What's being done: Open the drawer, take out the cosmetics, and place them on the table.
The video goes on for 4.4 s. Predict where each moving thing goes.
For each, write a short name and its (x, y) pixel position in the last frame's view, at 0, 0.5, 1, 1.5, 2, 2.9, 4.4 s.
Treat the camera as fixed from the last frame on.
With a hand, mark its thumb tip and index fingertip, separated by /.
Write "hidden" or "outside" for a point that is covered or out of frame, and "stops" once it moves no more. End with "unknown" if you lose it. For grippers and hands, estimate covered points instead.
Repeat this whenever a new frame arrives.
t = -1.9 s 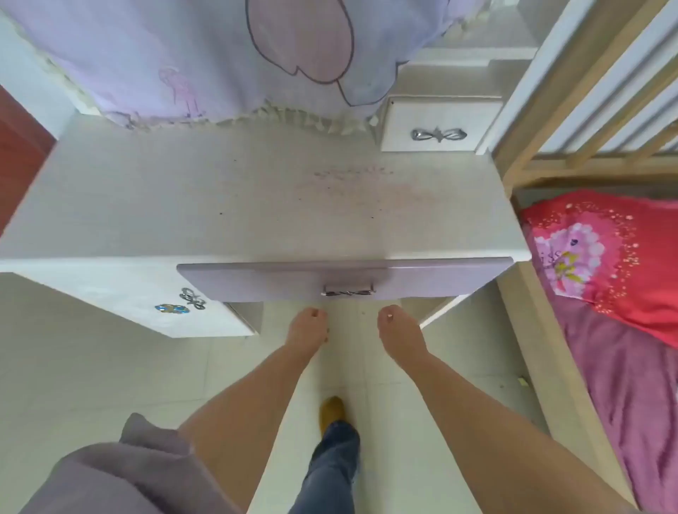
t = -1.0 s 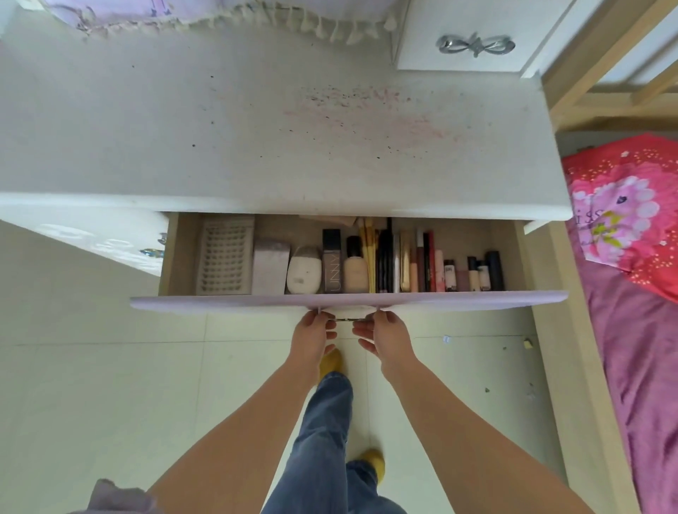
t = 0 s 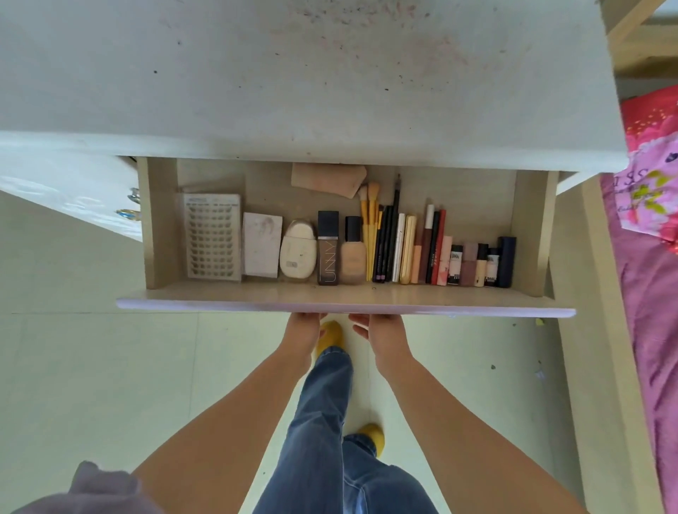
gold mascara tube: (408, 249) (408, 249) (408, 249) (411, 251) (441, 80) (440, 46) (440, 46)
peach lip tint with brown cap: (416, 256) (416, 256) (416, 256) (420, 252) (493, 73) (455, 53) (455, 53)
silver cosmetic pen: (398, 247) (398, 247) (398, 247) (398, 247) (398, 247) (402, 221) (429, 41)
left hand: (319, 307)/(326, 302) (352, 320)/(345, 318) (405, 229)/(409, 218) (411, 232)/(414, 220) (447, 15)/(452, 17) (411, 234)/(409, 210) (405, 38)/(408, 42)
right hand: (369, 311)/(361, 307) (401, 329)/(399, 314) (456, 235)/(439, 227) (421, 234)/(417, 227) (500, 20)/(492, 20) (443, 225)/(435, 204) (507, 42)/(497, 39)

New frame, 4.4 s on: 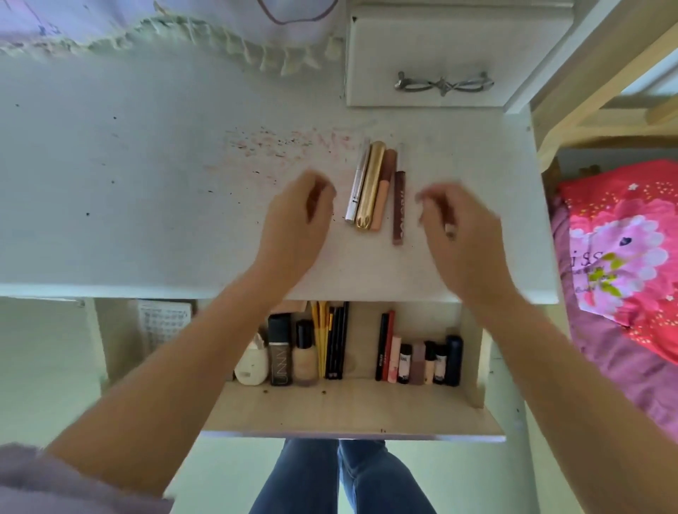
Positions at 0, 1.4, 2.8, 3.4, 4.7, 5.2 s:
long black eyebrow pencil: (343, 339) (322, 241) (338, 188) stops
black eyeliner pen: (381, 347) (452, 233) (410, 194) stops
slim black makeup brush: (337, 343) (337, 343) (346, 327) (353, 331) (327, 184) (327, 184)
red lip pencil: (389, 346) (389, 346) (389, 346) (391, 352) (418, 192) (418, 192)
slim black makeup brush: (332, 344) (332, 344) (332, 344) (332, 344) (332, 344) (374, 357)
left hand: (328, 193)/(333, 194) (331, 187)/(332, 214) (329, 351)/(335, 318) (352, 337)/(355, 318) (371, 339)/(371, 334) (348, 357)/(354, 341)
right hand: (424, 205)/(416, 198) (460, 173)/(447, 168) (398, 323)/(394, 310) (395, 329)/(395, 318) (420, 332)/(411, 329) (404, 352)/(399, 338)

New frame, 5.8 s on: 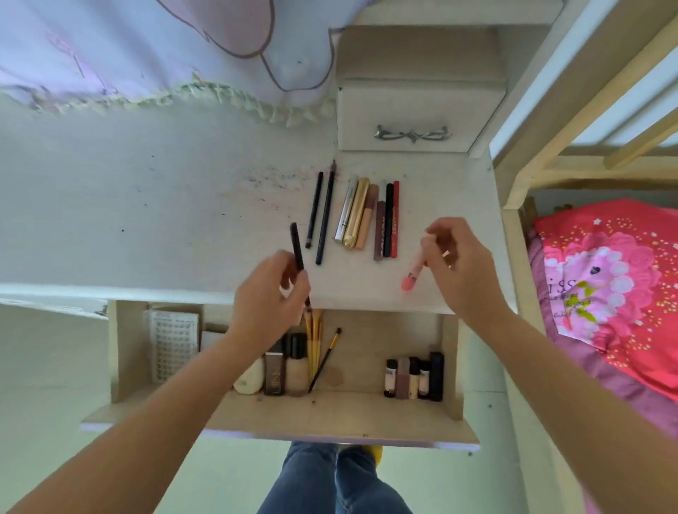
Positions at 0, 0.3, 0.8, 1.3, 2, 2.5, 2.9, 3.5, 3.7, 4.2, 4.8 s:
slim black makeup brush: (300, 265) (297, 212) (314, 216) stops
pink patterned lip tube: (416, 267) (415, 227) (402, 222) stops
black brush with gold ferrule: (324, 359) (324, 359) (324, 359) (336, 339) (298, 284) (308, 211) stops
pale tube with black ends: (390, 378) (390, 378) (390, 378) (390, 378) (403, 307) (418, 221) stops
thin yellow makeup brush: (319, 350) (319, 350) (319, 350) (319, 350) (319, 350) (319, 350) (319, 350) (336, 349) (341, 349) (353, 348) (299, 198)
mauve lip gloss bottle: (403, 377) (403, 377) (403, 377) (403, 377) (403, 377) (403, 377) (403, 377) (402, 378) (399, 379) (397, 372) (432, 216)
left hand: (306, 273)/(303, 276) (296, 205)/(290, 212) (327, 234)/(326, 237) (327, 355)/(327, 337) (303, 281)/(301, 277) (304, 193)/(298, 198) (318, 357)/(322, 350) (319, 348)/(312, 326) (319, 350)/(312, 323) (352, 359)/(348, 357) (292, 207)/(286, 210)
right hand: (423, 239)/(424, 234) (419, 192)/(418, 193) (428, 241)/(421, 233) (392, 369)/(392, 357) (408, 284)/(401, 278) (423, 191)/(419, 191) (401, 358)/(395, 356) (399, 361)/(392, 352) (395, 367)/(387, 359) (390, 363)/(386, 345) (434, 191)/(433, 189)

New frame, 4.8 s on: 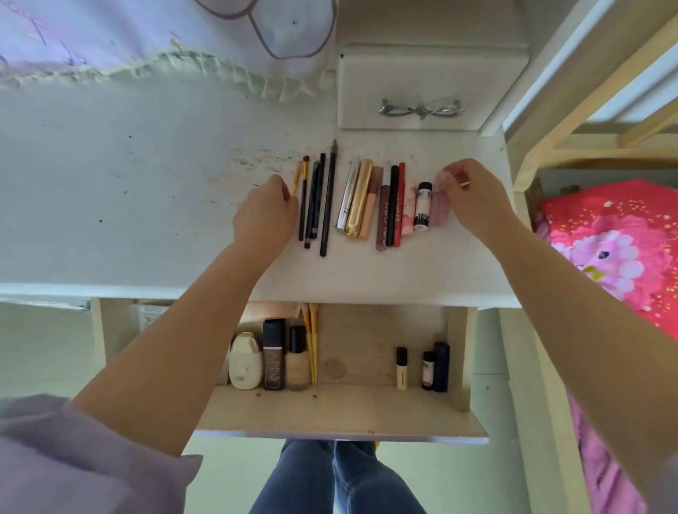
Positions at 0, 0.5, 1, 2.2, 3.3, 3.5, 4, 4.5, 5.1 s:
thin yellow makeup brush: (296, 182) (296, 204) stops
large yellow makeup brush: (315, 339) (315, 339) (334, 323) (292, 189) (290, 201) stops
beige concealer with black cap: (402, 368) (402, 368) (396, 363) (451, 206) stops
yellow brush with brown bristles: (308, 337) (308, 337) (308, 337) (308, 337) (351, 360) (292, 261) (285, 191) (281, 202) (281, 202)
pale tube with black ends: (428, 371) (428, 371) (428, 371) (428, 371) (412, 371) (454, 271) (465, 204) stops
beige foundation bottle with black cap: (298, 359) (298, 359) (298, 359) (298, 359) (298, 359) (298, 359) (298, 359) (298, 359) (318, 355)
navy lipstick tube: (441, 367) (441, 367) (441, 367) (441, 367) (441, 367) (441, 367) (441, 367) (425, 369) (411, 371)
left hand: (288, 192)/(282, 196) (320, 351)/(326, 346) (318, 335)/(316, 331) (287, 220)/(284, 219) (352, 365)/(347, 364) (306, 274)/(299, 276) (283, 182)/(276, 189) (297, 341)/(300, 332) (323, 359)/(309, 342)
right hand: (444, 173)/(442, 172) (416, 325)/(403, 322) (395, 362)/(392, 344) (470, 183)/(465, 177) (409, 357)/(401, 340) (462, 247)/(467, 242) (463, 178)/(465, 174) (428, 368)/(424, 346) (410, 372)/(408, 350)

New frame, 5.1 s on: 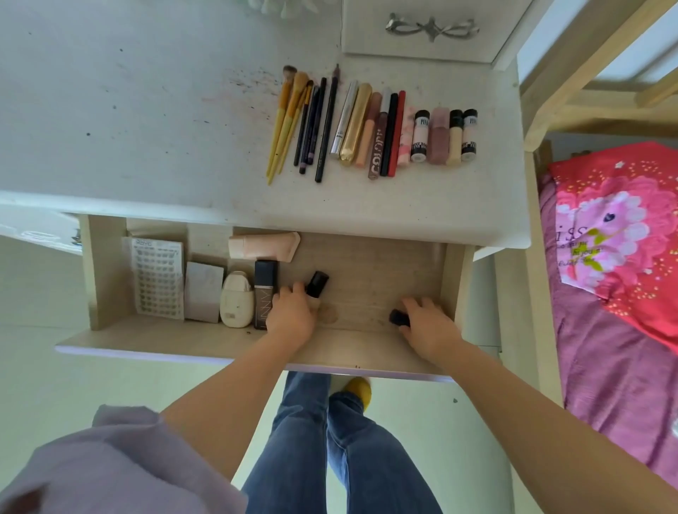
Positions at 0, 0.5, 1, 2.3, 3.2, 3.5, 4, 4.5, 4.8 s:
beige foundation bottle with black cap: (310, 296) (319, 303) (271, 3) (302, 18) stops
navy lipstick tube: (403, 319) (392, 336) (508, 126) (483, 129) stops
white oval bottle: (236, 299) (236, 299) (236, 299) (238, 301) (165, 249) (153, 27) outside outside outside
dark square foundation bottle: (265, 294) (265, 294) (265, 294) (265, 294) (243, 245) (228, 18) outside (253, 4) (253, 4)
peach squeeze tube: (264, 247) (264, 247) (264, 247) (264, 247) (264, 247) (264, 247) (264, 247) (264, 247) (262, 313)
left hand: (315, 303)/(302, 287) (326, 320)/(322, 293) (294, 42)/outside (228, 280)/(231, 258) (170, 256)/(170, 227) (167, 35)/(158, 9) outside (140, 246)/(159, 244) (199, 288)/(218, 251)
right hand: (402, 319)/(401, 299) (391, 334)/(394, 327) (515, 106)/(516, 109) (274, 294)/(283, 289) (224, 246)/(248, 231) (214, 12)/(237, 2) outside (234, 278)/(235, 272) (278, 311)/(286, 300)

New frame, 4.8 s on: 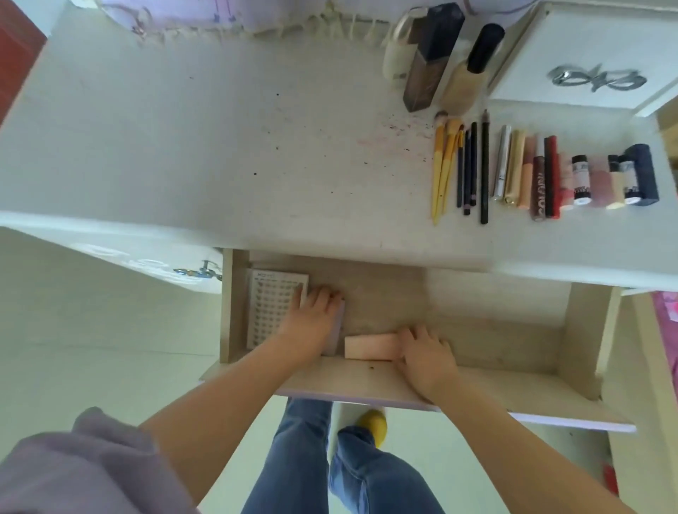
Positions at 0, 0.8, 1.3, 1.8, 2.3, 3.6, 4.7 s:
silver rectangular compact: (332, 326) (331, 336) (351, 154) (380, 159) (368, 154) stops
peach squeeze tube: (374, 347) (397, 342) (464, 132) (389, 126) (389, 109) stops
clear false eyelash tray: (274, 307) (274, 307) (274, 307) (274, 307) (274, 307) (296, 89) (298, 60)
left hand: (321, 322)/(337, 284) (333, 320)/(336, 309) (323, 145)/(332, 150) (357, 155)/(337, 145) (283, 254)/(291, 254) (262, 75)/(276, 75) (304, 223)/(312, 197)
right hand: (400, 347)/(402, 334) (411, 335)/(413, 332) (499, 129)/(490, 124) (419, 116)/(415, 125) (375, 216)/(362, 209) (337, 90)/(327, 87) (422, 226)/(398, 210)

